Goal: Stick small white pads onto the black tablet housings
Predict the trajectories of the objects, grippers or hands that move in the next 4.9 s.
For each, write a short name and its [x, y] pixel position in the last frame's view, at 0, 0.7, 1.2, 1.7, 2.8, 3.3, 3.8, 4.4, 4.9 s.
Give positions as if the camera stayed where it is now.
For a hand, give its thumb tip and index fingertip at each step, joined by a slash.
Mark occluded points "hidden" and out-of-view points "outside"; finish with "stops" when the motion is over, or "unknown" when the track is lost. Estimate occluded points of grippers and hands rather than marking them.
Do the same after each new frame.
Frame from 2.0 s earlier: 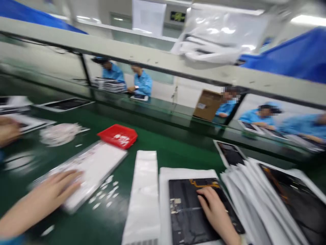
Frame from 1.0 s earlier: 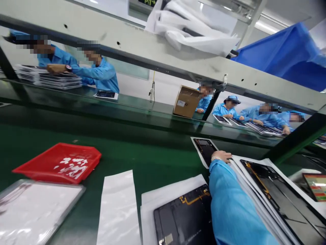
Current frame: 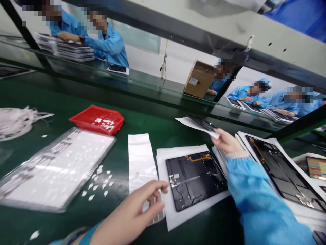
black tablet housing on white sheet: [201, 125] [195, 174] [187, 176] [192, 173] stops
small gray tape patch: hidden hidden hidden hidden [156, 197] [176, 176] [169, 173] stops
left hand: [161, 203]/[167, 189] [135, 181]/[139, 182] [154, 224]/[159, 212] unknown
right hand: [212, 131]/[208, 130] [211, 208]/[210, 216] [208, 162]/[202, 161] [185, 180]/[179, 180] [161, 196]/[161, 194] [178, 177]/[182, 183] [174, 171]/[175, 177] stops

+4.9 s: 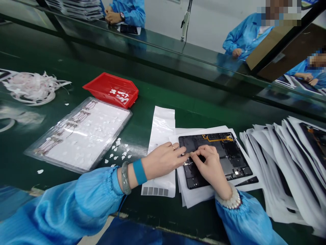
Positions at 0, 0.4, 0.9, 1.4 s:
small gray tape patch: [188, 154] [190, 156] [193, 158] [197, 161]
left hand: [182, 161]/[188, 155] [185, 160]/[188, 156] [185, 161]/[189, 155] [193, 163]/[193, 155]
right hand: [194, 152]/[193, 159] [209, 149]/[207, 153] [205, 150]/[204, 156] [253, 166]/[243, 167]

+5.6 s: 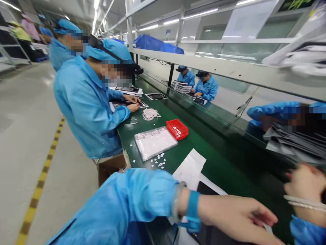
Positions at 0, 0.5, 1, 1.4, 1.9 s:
clear plastic tray of white pads: [155, 142] [153, 142] [151, 139] [152, 139] [149, 135]
left hand: [284, 244]/[278, 223] [140, 141]/[141, 139] [138, 141]/[136, 134] [139, 142]/[139, 136] [137, 139]/[139, 137]
right hand: [261, 149]/[258, 149] [176, 141]/[177, 144] [174, 137]/[175, 140] [172, 140]/[170, 142] [171, 141]/[169, 140]

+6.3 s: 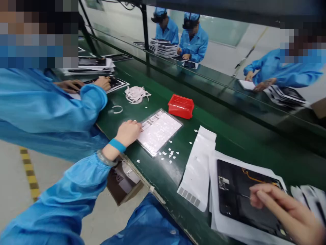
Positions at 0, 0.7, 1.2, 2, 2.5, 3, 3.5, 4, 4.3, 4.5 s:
small white pad: hidden hidden hidden hidden [177, 165] [181, 154] [191, 158] [241, 214] [294, 236] [280, 230]
left hand: [143, 130]/[140, 131] [142, 130]/[143, 127] [140, 126]/[144, 125] [187, 158]/[189, 154] [177, 166]/[181, 142] [178, 155]/[181, 155] [175, 153]/[182, 146] [241, 219]/[233, 212] [238, 223]/[239, 222] [236, 220]/[239, 221]
right hand: [254, 198]/[247, 197] [205, 224]/[200, 229] [220, 191]/[213, 190] [216, 180]/[209, 174] [180, 165]/[179, 169] [182, 156]/[181, 161] [192, 160]/[192, 164] [246, 212]/[243, 219] [303, 235]/[296, 239] [285, 227]/[280, 232]

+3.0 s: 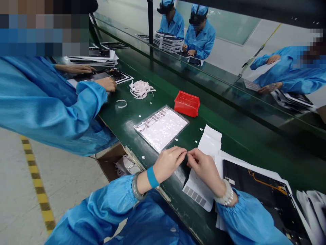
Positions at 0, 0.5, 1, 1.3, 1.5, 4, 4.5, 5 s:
black tablet housing on white sheet: [262, 197] [262, 197] [262, 197] [262, 197] [262, 197] hidden [231, 114] [231, 114]
small white pad: [187, 152] [198, 157] [249, 215] [298, 238] [283, 231] hidden hidden hidden
left hand: [185, 153]/[187, 154] [181, 150]/[188, 144] [250, 220]/[240, 212] [245, 224]/[244, 222] [243, 220]/[244, 221] [147, 122]/[146, 124] [154, 123]/[151, 124] [167, 135]/[167, 138]
right hand: [189, 155]/[187, 159] [200, 159]/[199, 163] [255, 213]/[251, 220] [307, 237]/[300, 241] [289, 229]/[283, 233] unknown

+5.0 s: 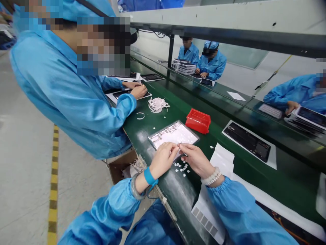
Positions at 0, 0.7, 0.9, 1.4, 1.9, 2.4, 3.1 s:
small white pad: [179, 145] [183, 151] [189, 154] [239, 219] outside outside hidden
left hand: [178, 148]/[178, 152] [180, 150]/[179, 152] [171, 144]/[176, 139] [239, 217]/[228, 221] outside outside [244, 240]/outside
right hand: [179, 145]/[177, 147] [183, 153]/[183, 157] [189, 156]/[190, 160] [240, 216]/[238, 223] outside outside outside

